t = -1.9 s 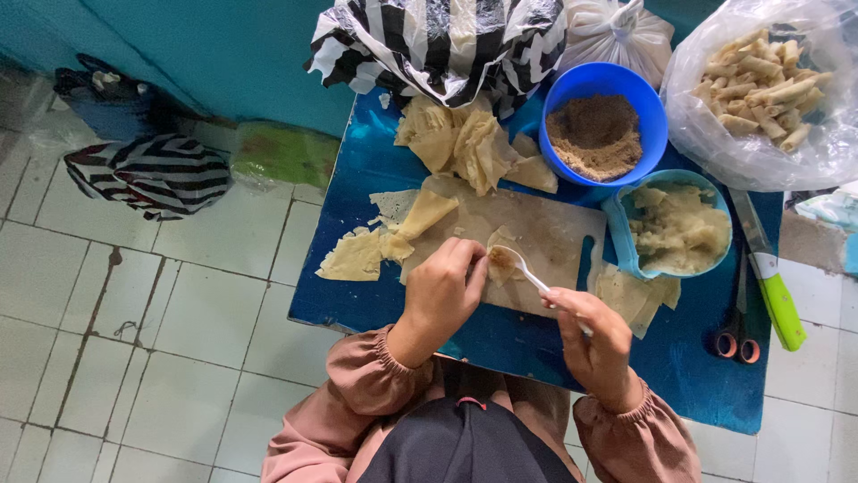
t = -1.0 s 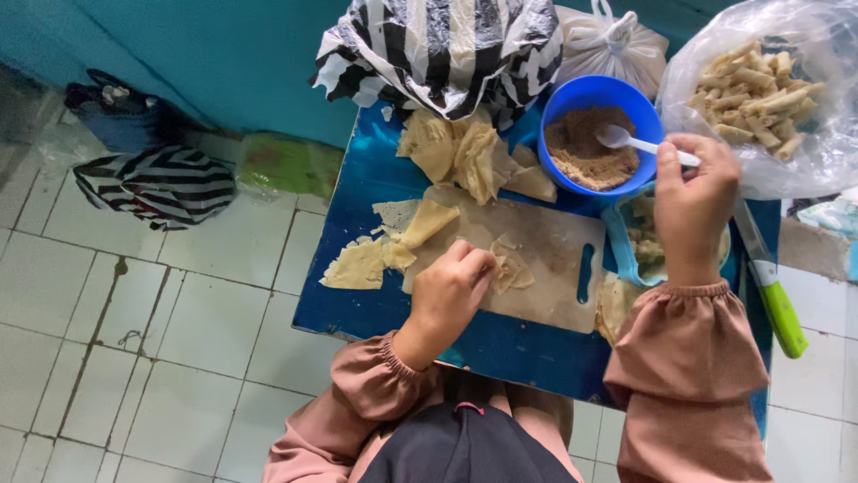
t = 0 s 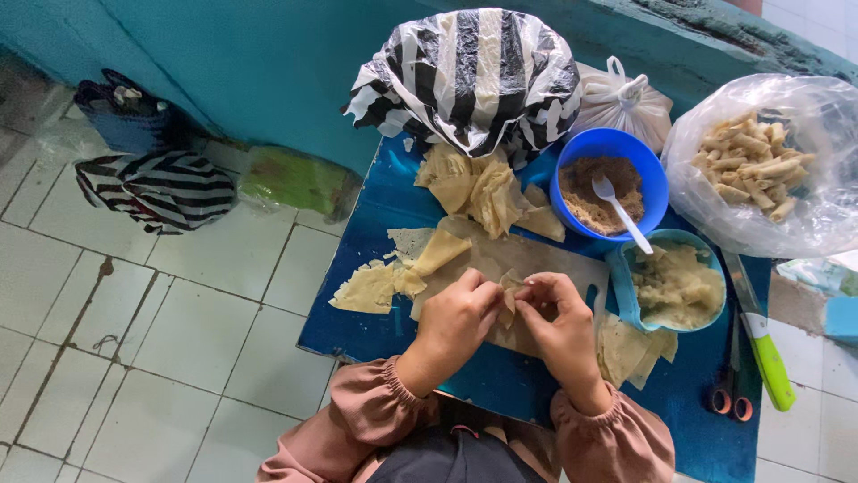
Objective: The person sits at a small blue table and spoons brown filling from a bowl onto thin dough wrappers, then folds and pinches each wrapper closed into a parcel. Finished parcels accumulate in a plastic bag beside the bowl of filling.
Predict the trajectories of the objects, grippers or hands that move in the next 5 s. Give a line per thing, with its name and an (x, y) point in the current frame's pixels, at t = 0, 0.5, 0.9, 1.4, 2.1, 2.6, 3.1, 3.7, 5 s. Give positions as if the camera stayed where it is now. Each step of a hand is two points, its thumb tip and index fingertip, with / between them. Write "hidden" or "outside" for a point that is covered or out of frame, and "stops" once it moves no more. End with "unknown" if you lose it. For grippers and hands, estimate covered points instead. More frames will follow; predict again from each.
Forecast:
dough wrapper with filling: (509, 295) (511, 290) (511, 288) (510, 290) (512, 286) (514, 281) (511, 267) hidden (817, 163)
triangular dough wrapper: (441, 251) (441, 251) (441, 251) (441, 251) (441, 251) (441, 251) (441, 251) (441, 251) (496, 296)
left hand: (501, 304)/(499, 296) (488, 311)/(498, 303) (493, 306)/(494, 301) (488, 309)/(493, 301) (502, 300)/(513, 281) (496, 285)/(499, 279) (486, 279)/(501, 243) (421, 273)/(418, 241) (489, 306)/(496, 279)
right hand: (521, 303)/(528, 285) (521, 332)/(514, 307) (518, 302)/(523, 300) (516, 309)/(518, 300) (513, 300)/(516, 288) (524, 299)/(521, 278) (517, 290)/(517, 261) (775, 194)/(801, 159) (515, 279)/(505, 281)

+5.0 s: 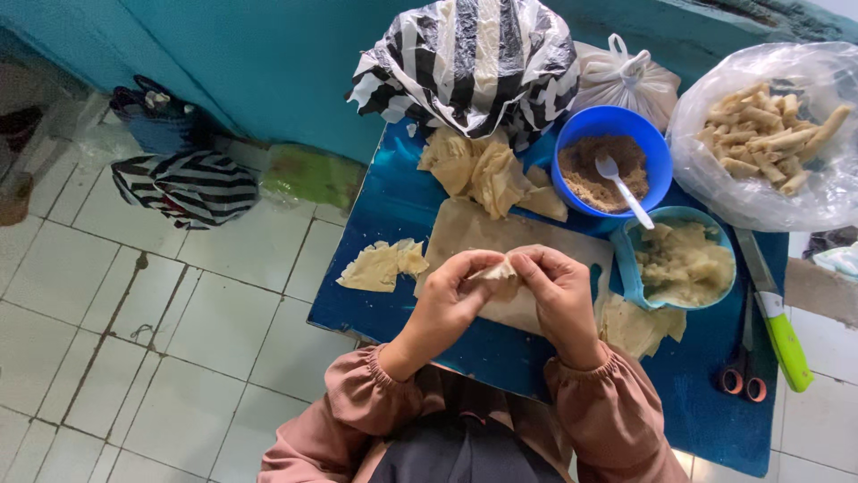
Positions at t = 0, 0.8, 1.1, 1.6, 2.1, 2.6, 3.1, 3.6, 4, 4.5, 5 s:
triangular dough wrapper: (497, 275) (509, 265) (484, 273) (516, 290) (516, 284) (509, 279) (501, 275) stops
small dough wrapper scrap: hidden hidden hidden hidden hidden (410, 253) (434, 252) (466, 242) (492, 279) (502, 286) (491, 296)
left hand: (493, 286)/(500, 260) (501, 268)/(498, 264) (461, 256)/(454, 262) (508, 284)/(500, 269) (506, 280)/(500, 272) (398, 252)/(393, 242) (403, 250)/(402, 239) (439, 257)/(443, 252) (473, 280)/(489, 282) (486, 294)/(495, 278) (478, 303)/(486, 294)
right hand: (519, 260)/(509, 263) (531, 252)/(521, 255) (608, 238)/(588, 247) (547, 298)/(538, 288) (530, 270)/(531, 250) (483, 270)/(479, 260) (458, 237)/(449, 238) (470, 248)/(470, 227) (513, 277)/(507, 261) (495, 299)/(502, 284) (499, 291)/(496, 269)

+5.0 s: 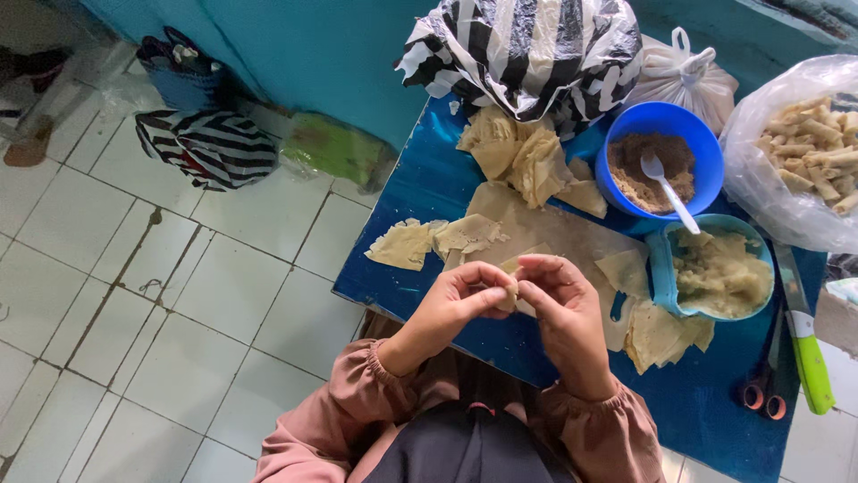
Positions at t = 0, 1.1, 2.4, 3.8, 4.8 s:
small dough wrapper scrap: (513, 287) (531, 301) (529, 283) (532, 284) (535, 287)
left hand: (499, 292)/(508, 285) (504, 301)/(516, 295) (511, 272)/(512, 268) (515, 273)/(494, 261) (514, 279)/(498, 273)
right hand: (523, 282)/(522, 260) (556, 315)/(558, 298) (610, 298)/(613, 294) (574, 285)/(544, 244) (661, 362)/(666, 321)

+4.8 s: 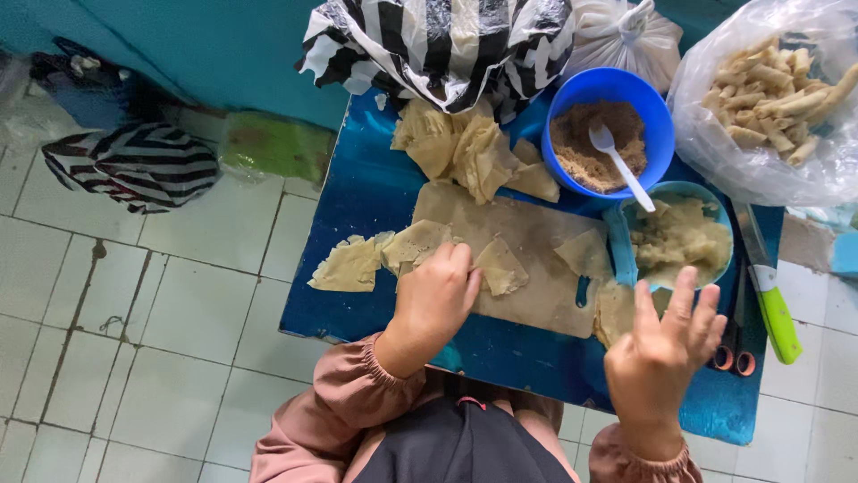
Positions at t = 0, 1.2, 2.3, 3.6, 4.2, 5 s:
white plastic spoon: (618, 161) (635, 154) (579, 255) (610, 166) stops
left hand: (480, 273)/(463, 269) (480, 273)/(472, 270) (487, 275)/(482, 273) (495, 280)/(489, 274) (495, 281)/(494, 274) (482, 269)/(478, 264)
right hand: (636, 332)/(636, 291) (688, 152)/(674, 151) (585, 292)/(596, 290) (523, 274)/(533, 260) (516, 301)/(508, 279) (505, 277)/(507, 265)

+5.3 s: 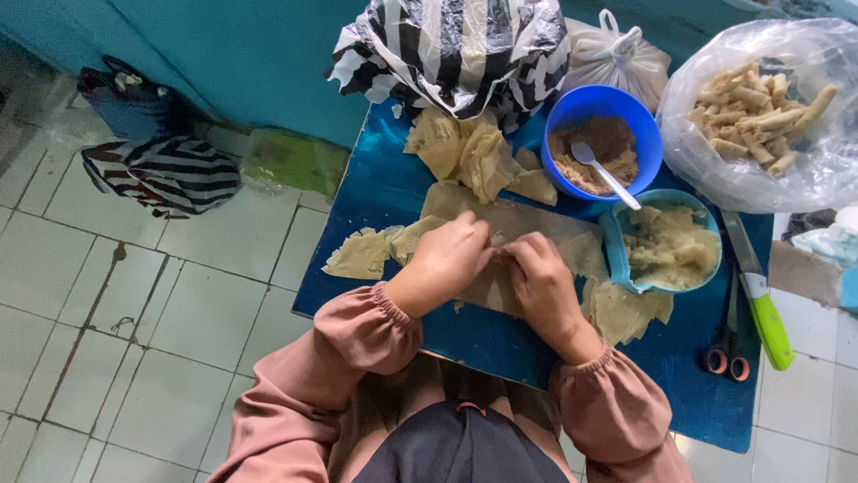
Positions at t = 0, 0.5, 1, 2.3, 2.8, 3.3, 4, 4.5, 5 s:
triangular dough wrapper: (499, 246) (495, 258) (503, 254) (801, 139) stops
triangular dough wrapper: (583, 254) (583, 254) (583, 254) (578, 243) (505, 284) (495, 258) (503, 250) stops
thin torn wrapper piece: (416, 236) (416, 236) (416, 236) (416, 236) (416, 236) (416, 236) (411, 233) (440, 223) (421, 227)
left hand: (491, 251)/(481, 238) (487, 264)/(490, 246) (482, 272)/(491, 232) (465, 293)/(470, 269) (492, 288)/(508, 279) (485, 250)/(476, 244) (377, 240)/(373, 232) (424, 227)/(420, 212) (416, 233)/(436, 233)
right hand: (506, 262)/(506, 254) (502, 274)/(506, 263) (512, 276)/(514, 243) (577, 252)/(578, 253) (543, 286)/(546, 259) (522, 254)/(531, 236) (422, 225)/(424, 222) (460, 211)/(451, 208) (442, 267)/(428, 237)

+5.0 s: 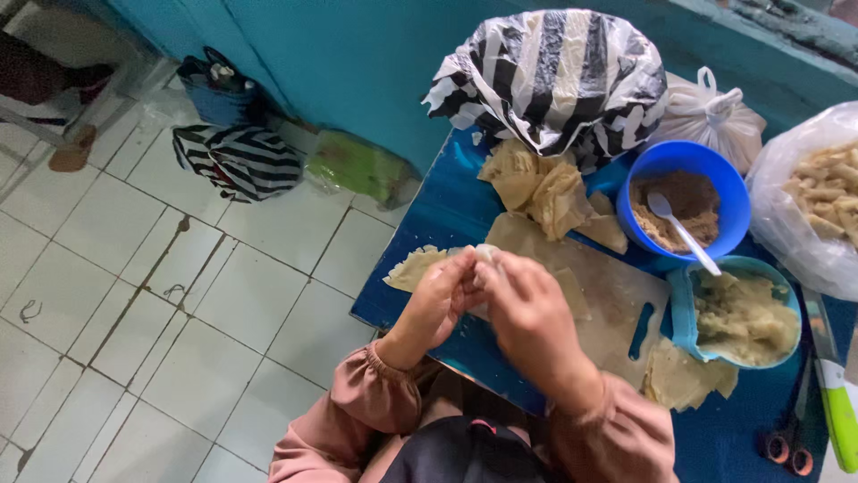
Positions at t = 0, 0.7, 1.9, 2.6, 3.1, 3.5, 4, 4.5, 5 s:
white plastic spoon: (681, 231) (681, 231) (681, 231) (681, 231) (681, 231) (681, 231) (681, 231) (679, 221) (700, 194)
triangular dough wrapper: (572, 294) (572, 294) (561, 296) (559, 297) (554, 300) (555, 297) (559, 298) stops
thin torn wrapper piece: (484, 255) (582, 328) (552, 310) stops
left hand: (470, 257)/(490, 259) (519, 323)/(526, 301) (531, 296)/(531, 285) (534, 290)/(527, 277) (535, 294)/(518, 282) (538, 293)/(522, 282) (534, 295)/(521, 289) (537, 291)/(528, 288) (537, 295)/(530, 292)
right hand: (494, 296)/(486, 264) (558, 339)/(564, 332) (601, 320)/(603, 310) (667, 344)/(684, 344) (591, 322)/(573, 274) (597, 318)/(583, 270) (671, 386)/(682, 355) (701, 228)/(717, 221) (701, 194)/(701, 194)

